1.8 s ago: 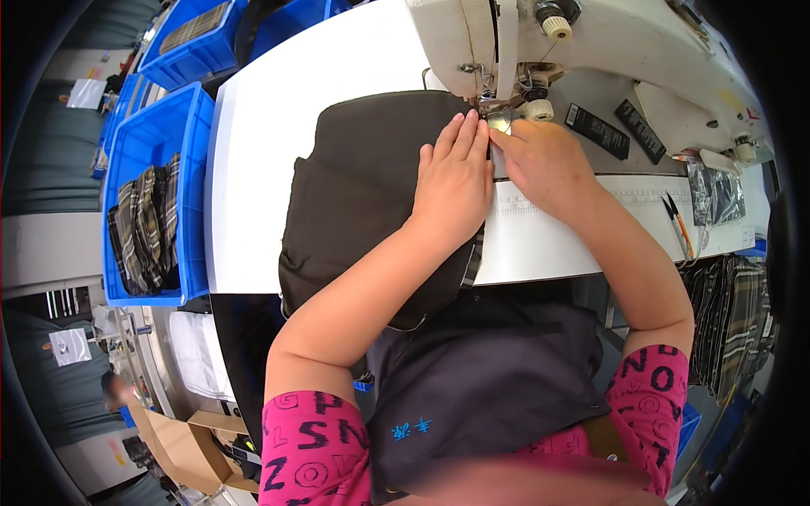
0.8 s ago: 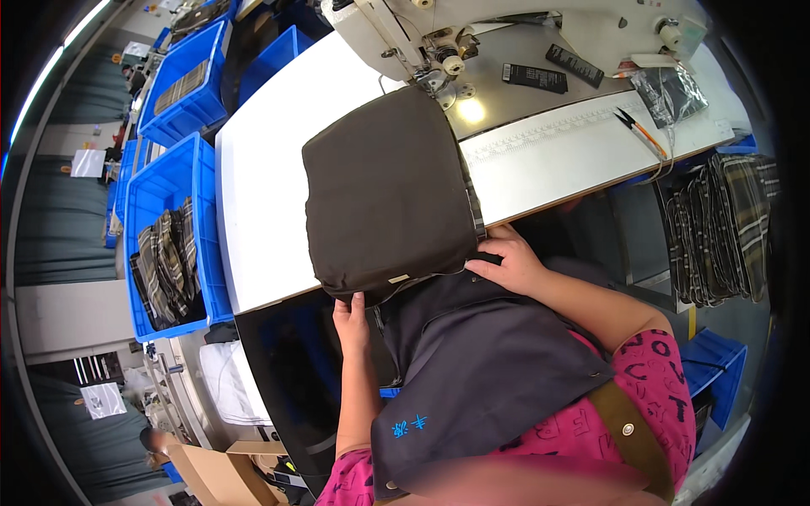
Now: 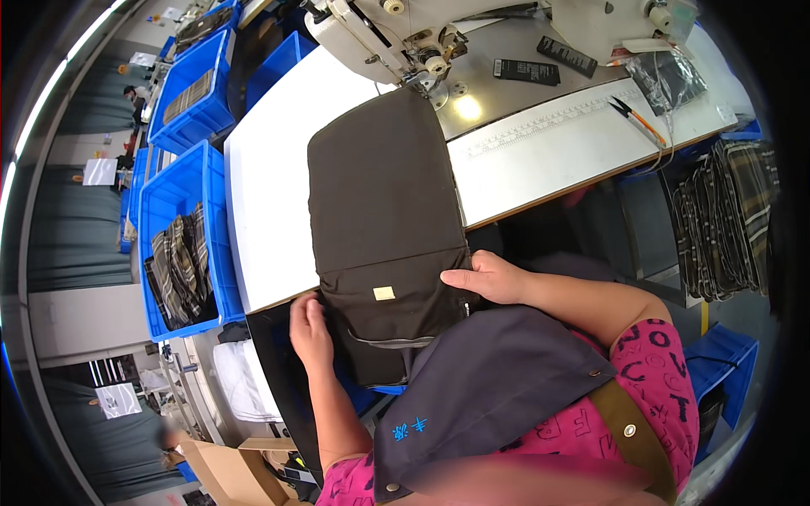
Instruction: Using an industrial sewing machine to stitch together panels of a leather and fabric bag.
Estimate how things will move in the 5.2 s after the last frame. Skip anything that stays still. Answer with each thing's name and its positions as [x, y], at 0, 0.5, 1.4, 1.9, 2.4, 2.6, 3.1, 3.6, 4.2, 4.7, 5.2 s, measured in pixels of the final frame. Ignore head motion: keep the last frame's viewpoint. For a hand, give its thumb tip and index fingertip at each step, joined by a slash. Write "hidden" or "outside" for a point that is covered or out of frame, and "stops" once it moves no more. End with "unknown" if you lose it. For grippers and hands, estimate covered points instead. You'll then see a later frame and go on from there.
dark zippered bag panel: [390, 225] [392, 228] [396, 204] [388, 178] [378, 156] [377, 157] [377, 156] [369, 139] [362, 123] stops
left hand: [315, 301]/[318, 296] [440, 206]/[446, 177] [447, 171]/[445, 140] [435, 139]/[429, 112] [425, 118]/[411, 100] [427, 121]/[413, 105] [443, 165]/[444, 135] [430, 141]/[433, 117] [430, 132]/[423, 110] [428, 181]/[433, 141] [432, 176]/[441, 142]
right hand: [444, 276]/[449, 292] [458, 283]/[476, 297] [481, 278]/[507, 287] [477, 260]/[502, 275] [463, 234]/[452, 251] [488, 256]/[474, 239] [489, 227]/[481, 201] [482, 210]/[469, 177] [475, 188]/[467, 159] [471, 185]/[459, 163] [475, 189]/[470, 167]

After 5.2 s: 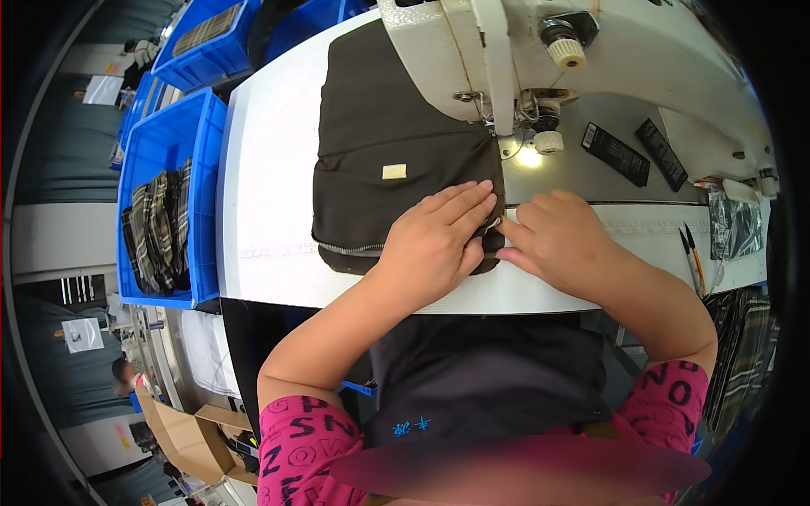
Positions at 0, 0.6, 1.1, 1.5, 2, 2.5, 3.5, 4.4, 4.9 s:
dark zippered bag panel: [400, 133] [388, 99] [389, 90] [389, 89] [389, 89] [388, 90] [379, 78] [380, 82] [375, 84]
left hand: [467, 233]/[491, 198] [472, 179]/[486, 147] [469, 173]/[477, 162] [469, 164]/[475, 157] [470, 187]/[485, 170] [467, 188]/[487, 171] [470, 169]/[491, 142] [455, 178]/[478, 163] [449, 181]/[481, 163]
right hand: [506, 258]/[511, 233] [505, 218]/[500, 177] [515, 188]/[506, 164] [505, 161]/[500, 152] [517, 178]/[514, 173] [504, 215]/[498, 199] [511, 192]/[498, 175] [514, 206]/[490, 182] [516, 199]/[501, 173]

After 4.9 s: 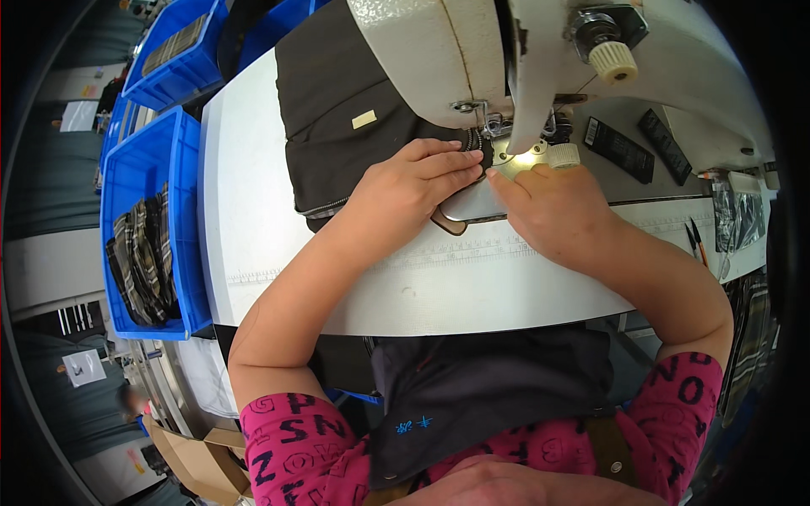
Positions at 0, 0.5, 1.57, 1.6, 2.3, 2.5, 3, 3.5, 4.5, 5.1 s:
dark zippered bag panel: [352, 89] [336, 133] [334, 196] [335, 195] [339, 206] [342, 209] [345, 216] [347, 214] [351, 223] [344, 176]
left hand: [442, 189]/[476, 168] [453, 190]/[480, 150] [455, 194]/[469, 159] [456, 193]/[470, 159] [452, 197]/[487, 163] [464, 189]/[487, 154] [472, 201]/[484, 166] [459, 270]/[486, 224] [481, 264]/[498, 221] [462, 194]/[489, 163]
right hand: [515, 203]/[498, 177] [524, 187]/[498, 157] [506, 213]/[474, 190] [506, 214]/[475, 191] [512, 221]/[491, 205] [516, 215]/[493, 195] [520, 226]/[501, 204] [513, 275]/[496, 255] [533, 275]/[522, 262] [527, 229]/[512, 215]

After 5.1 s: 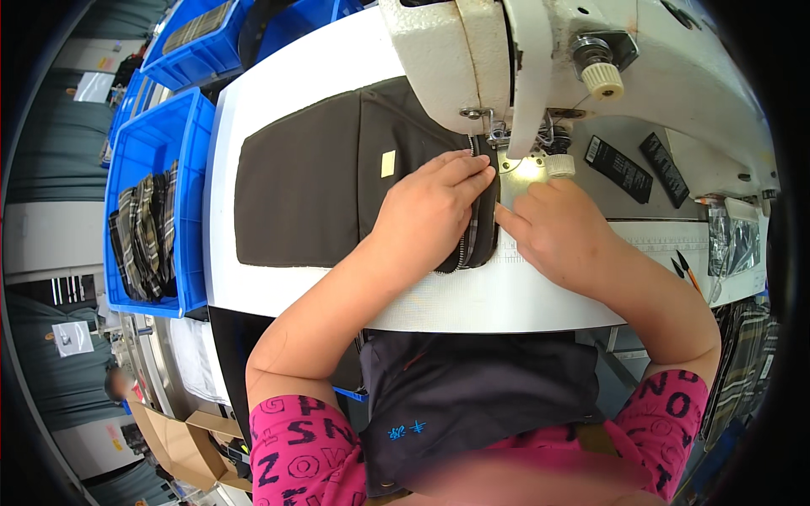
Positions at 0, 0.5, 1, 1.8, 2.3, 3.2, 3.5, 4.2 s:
dark zippered bag panel: [352, 171] [353, 158] [351, 158] [352, 143] [354, 144] [348, 149] [339, 178] [342, 204]
left hand: [463, 198]/[492, 171] [482, 242]/[486, 197] [470, 229]/[491, 198] [468, 206]/[477, 192] [470, 214]/[481, 199] [460, 203]/[485, 167] [471, 192]/[482, 162] [475, 191]/[481, 157]
right hand: [524, 238]/[510, 222] [515, 248]/[508, 236] [518, 249]/[493, 231] [514, 233]/[492, 212] [515, 233]/[495, 213] [524, 200]/[504, 175] [524, 196]/[501, 166] [520, 194]/[499, 160]

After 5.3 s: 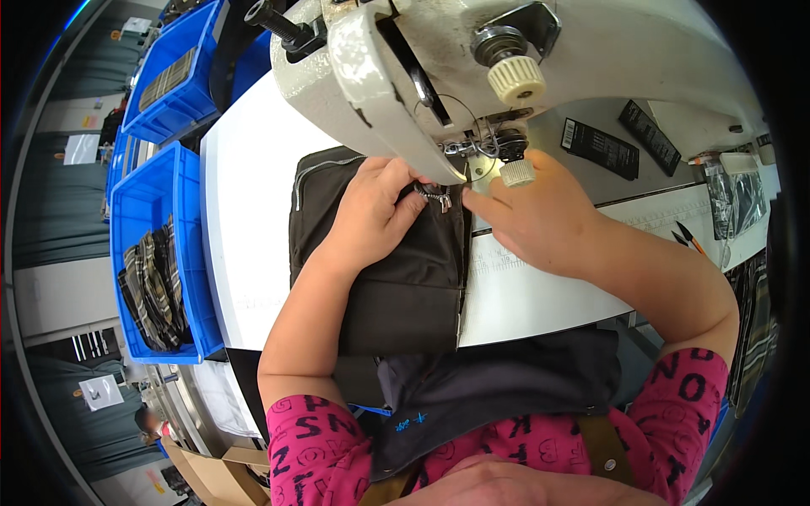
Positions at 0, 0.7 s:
left hand: [409, 198]/[420, 183] [434, 210]/[452, 193]
right hand: [500, 220]/[469, 197] [498, 251]/[495, 240]

